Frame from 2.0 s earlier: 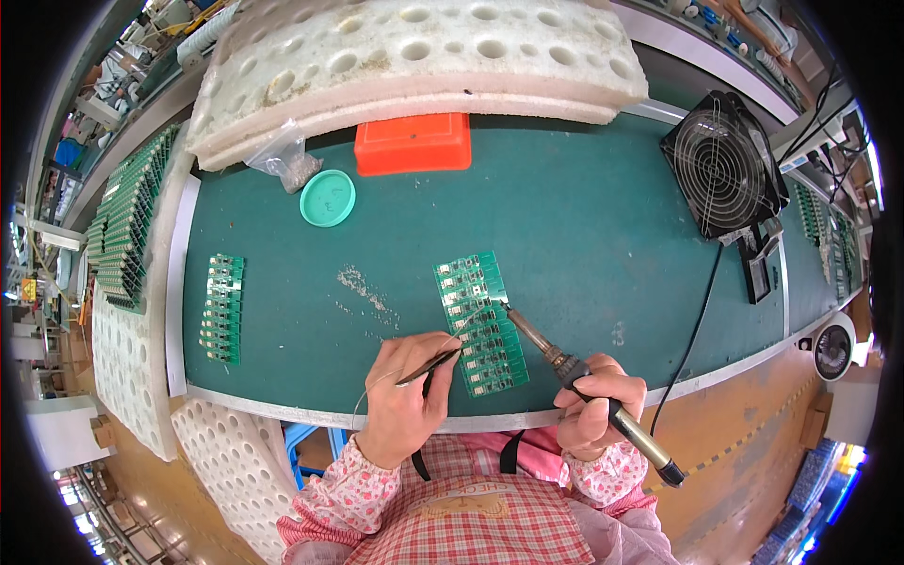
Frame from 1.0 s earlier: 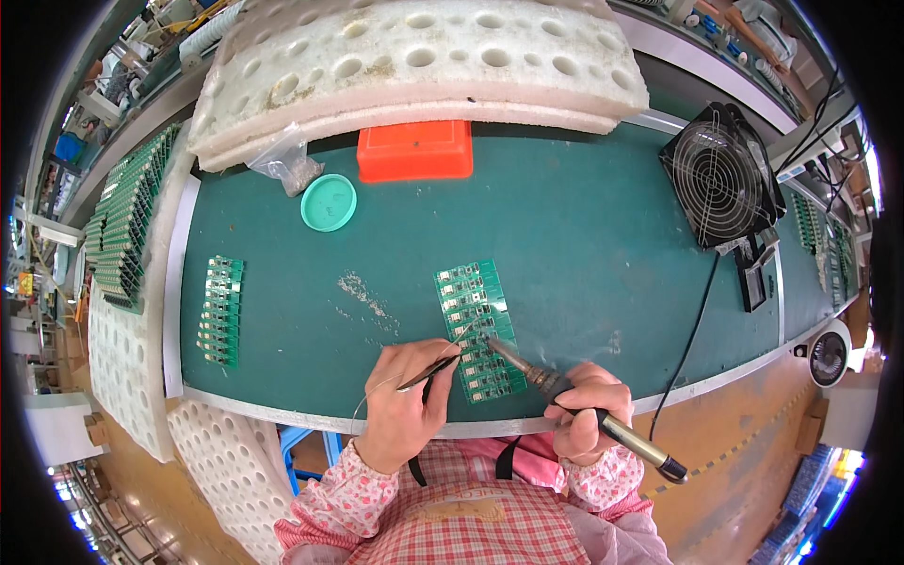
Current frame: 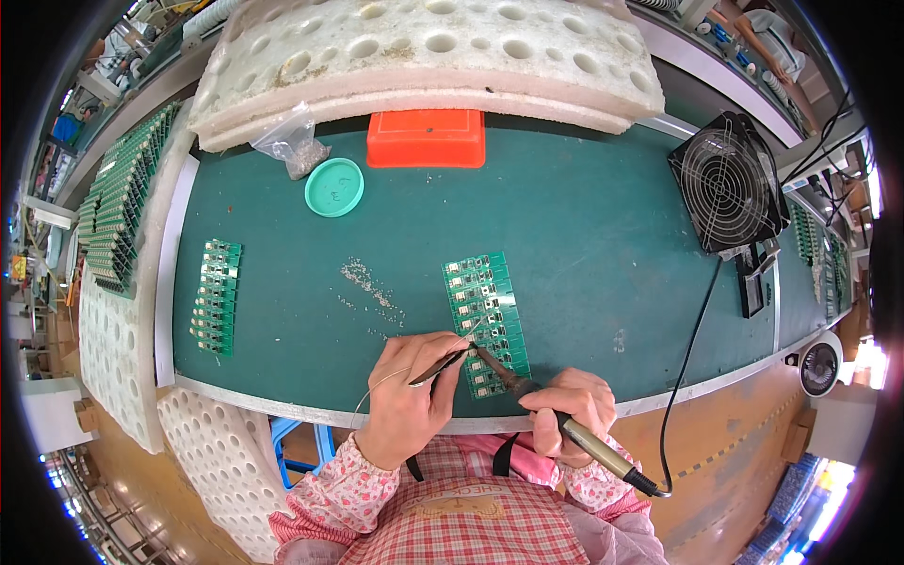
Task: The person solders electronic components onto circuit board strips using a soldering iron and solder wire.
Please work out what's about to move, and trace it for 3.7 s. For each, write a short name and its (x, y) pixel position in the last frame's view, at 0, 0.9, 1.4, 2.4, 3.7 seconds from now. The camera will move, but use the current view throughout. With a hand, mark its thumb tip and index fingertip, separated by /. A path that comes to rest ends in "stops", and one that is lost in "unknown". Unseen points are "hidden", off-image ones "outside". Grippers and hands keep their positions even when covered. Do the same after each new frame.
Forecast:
soldering iron: (548, 404) (547, 403) (573, 393) (550, 339) (553, 344)
black tweezers: (439, 366) (439, 365) (433, 366) (372, 365) (376, 370)
solder wire: (405, 369) (406, 367) (402, 369) (357, 371) (363, 371)
left hand: (454, 358)/(462, 342) (454, 358)/(463, 342) (451, 358)/(456, 345) (395, 358)/(396, 349) (400, 359)/(402, 347)
right hand: (531, 406)/(533, 398) (527, 399)/(531, 392) (557, 395)/(565, 383) (514, 362)/(539, 319) (518, 364)/(542, 327)

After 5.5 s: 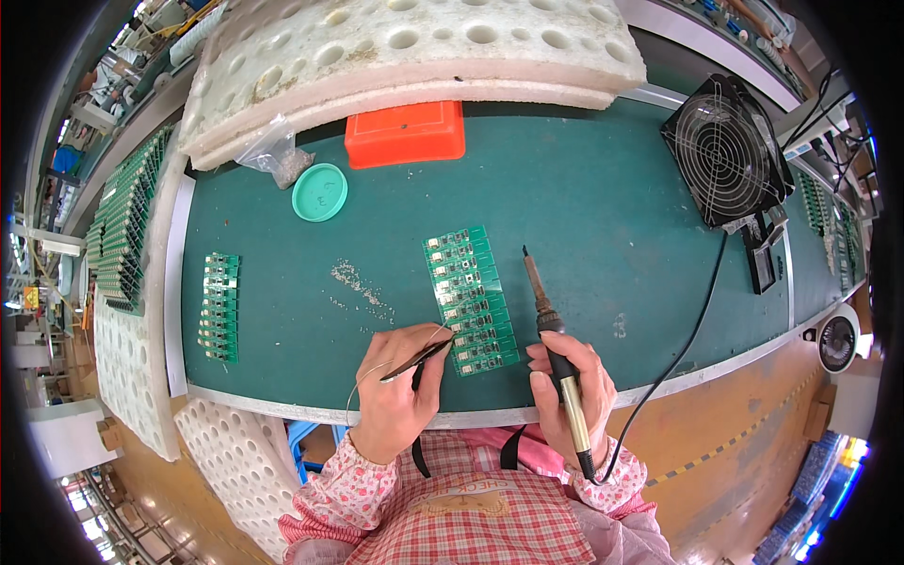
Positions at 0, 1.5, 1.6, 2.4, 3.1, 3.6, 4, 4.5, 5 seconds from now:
soldering iron: (558, 353) (566, 377) (558, 376) (535, 392) (540, 388) (535, 394) (567, 394) (579, 382) (567, 380)
black tweezers: hidden (422, 355) (424, 355) (426, 357) (425, 355) (425, 354) (425, 354) (369, 357) (368, 359)
solder wire: hidden (389, 362) (390, 362) (393, 360) (394, 359) (394, 359) (393, 359) (359, 361) (355, 363)
right hand: (526, 373)/(547, 333) (565, 384)/(560, 372) (546, 373)/(548, 367) (511, 389)/(514, 380) (520, 385)/(523, 379) (515, 401)/(520, 390) (543, 395)/(548, 386) (566, 386)/(567, 378) (563, 387)/(562, 375)

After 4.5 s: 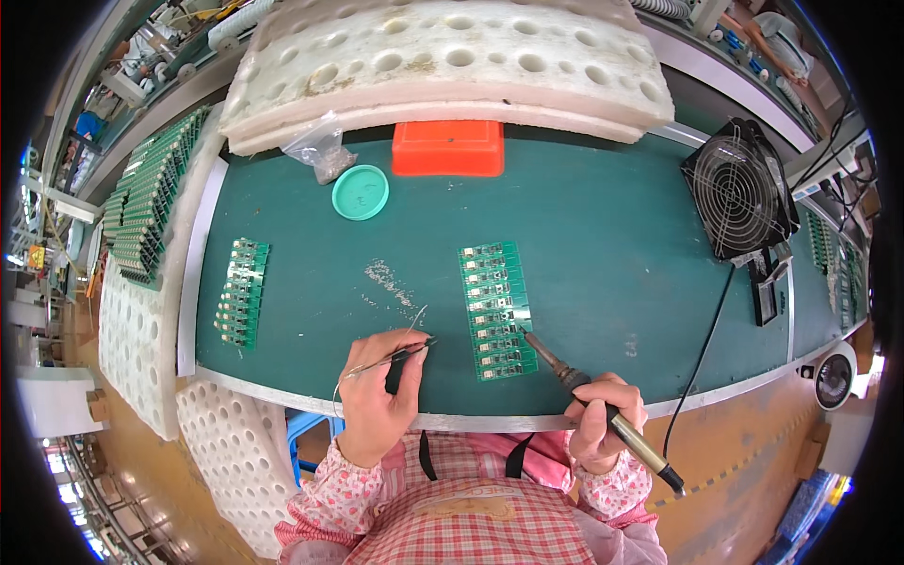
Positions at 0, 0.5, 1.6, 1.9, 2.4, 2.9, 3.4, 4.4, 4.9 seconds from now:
black tweezers: (391, 357) (390, 359) (362, 210) (338, 256) (372, 356) (374, 354) (427, 374) (441, 373) (443, 373)
solder wire: (381, 360) (376, 362) (329, 231) (321, 260) (361, 357) (362, 357) (402, 378) (413, 374) (415, 373)
left hand: (420, 355)/(420, 343) (413, 355)/(415, 342) (384, 226)/(382, 214) (366, 265)/(366, 253) (389, 351)/(394, 340) (399, 350)/(400, 338) (447, 366)/(453, 359) (458, 364)/(467, 353) (461, 364)/(469, 354)
right hand: (580, 397)/(580, 390) (577, 397)/(576, 386) (582, 395)/(579, 384) (590, 397)/(586, 383) (593, 397)/(587, 382) (592, 398)/(588, 383) (592, 408)/(586, 394) (589, 409)/(581, 399) (590, 427)/(586, 404)

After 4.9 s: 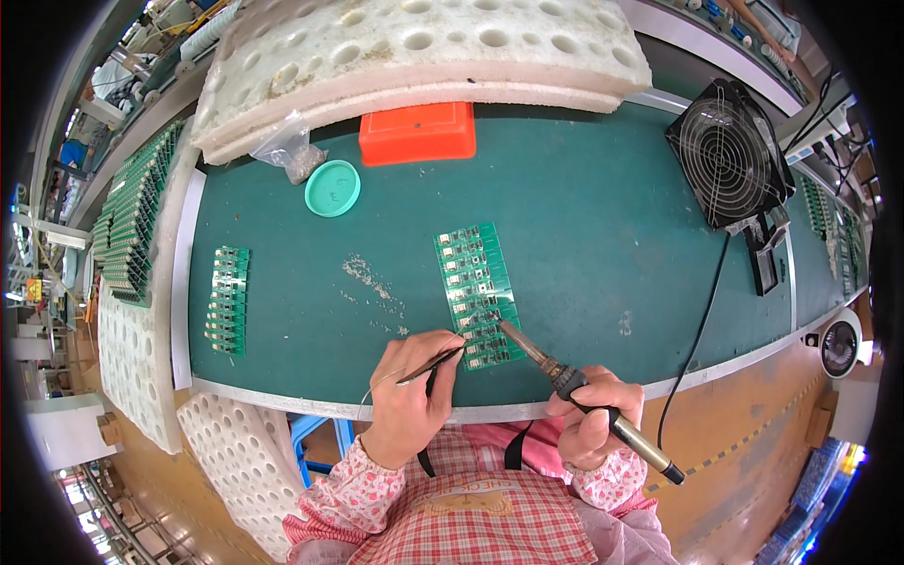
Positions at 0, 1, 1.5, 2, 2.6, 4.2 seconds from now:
soldering iron: (582, 393) (577, 396) (558, 394) (573, 400) (575, 401) (554, 400)
right hand: (585, 414)/(579, 389) (577, 405)/(569, 388) (542, 389)/(543, 385) (567, 402)/(563, 390) (574, 404)/(568, 390) (529, 396)/(535, 388)

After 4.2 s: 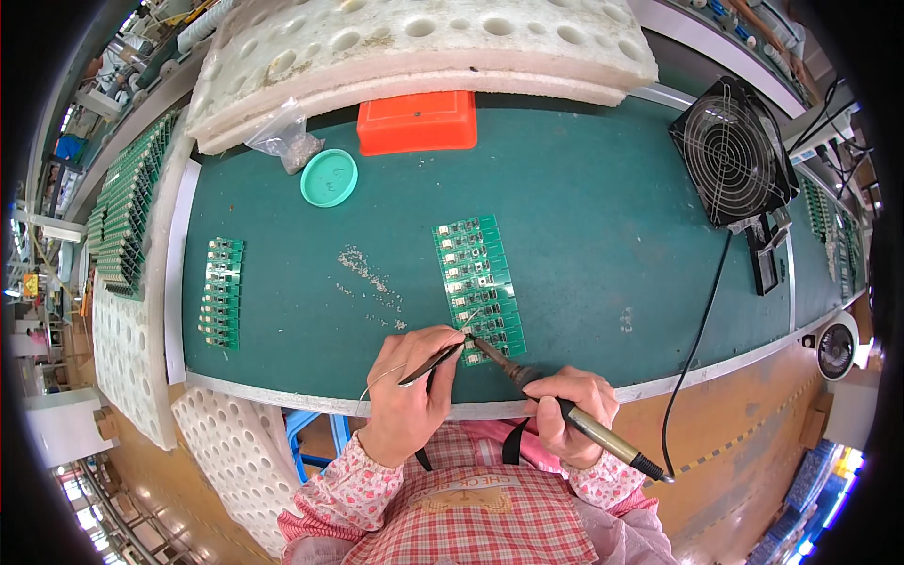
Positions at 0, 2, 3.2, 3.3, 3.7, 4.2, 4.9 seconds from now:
soldering iron: (554, 397) (585, 388) (550, 399) (559, 398) (574, 398) (544, 340) (560, 334)
black tweezers: (431, 363) hidden (438, 354) (436, 354) (434, 354) (407, 366) (371, 349)
solder wire: (401, 366) hidden (405, 360) (405, 360) (402, 360) (381, 369) (361, 356)
right hand: (528, 393)/(535, 384) (585, 410)/(580, 386) (525, 396)/(533, 386) (536, 396)/(542, 389) (558, 399)/(560, 387) (514, 359)/(525, 325) (532, 351)/(546, 315)

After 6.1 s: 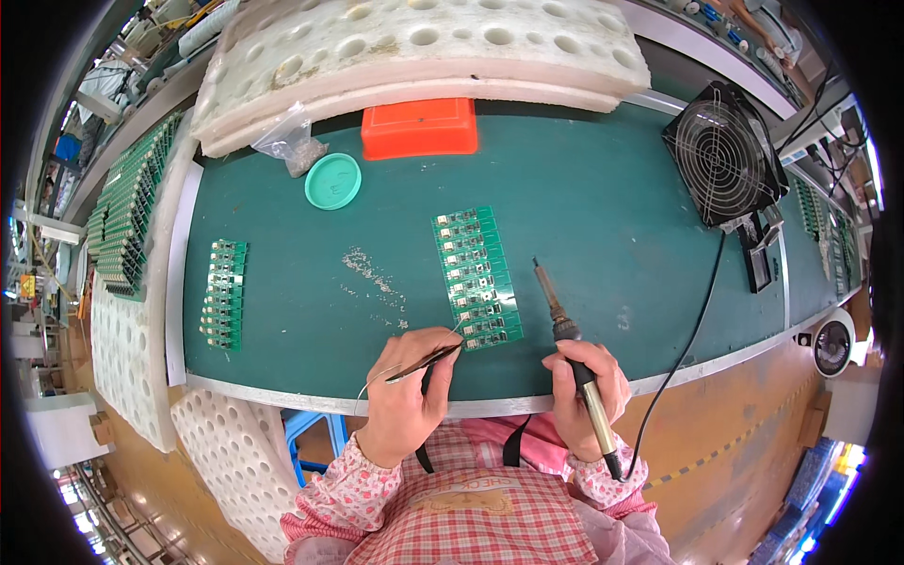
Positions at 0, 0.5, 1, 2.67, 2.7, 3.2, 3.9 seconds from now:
soldering iron: (575, 357) (574, 365) (581, 374) (561, 389) (559, 389) (558, 399) (525, 319)
black tweezers: (424, 362) (431, 362) (431, 361) (436, 361) (436, 361) (441, 356) (380, 365)
solder wire: (397, 366) (403, 364) (403, 365) (407, 364) (407, 364) (409, 361) (363, 368)
left hand: (444, 352)/(452, 341) (448, 350)/(456, 338) (449, 350)/(457, 338) (451, 350)/(459, 338) (450, 350)/(458, 338) (453, 350)/(462, 333) (408, 353)/(413, 342)
right hand: (550, 358)/(563, 342) (548, 363)/(563, 349) (554, 372)/(570, 357) (534, 382)/(542, 376) (532, 383)/(541, 377) (529, 393)/(540, 385) (509, 345)/(505, 302)

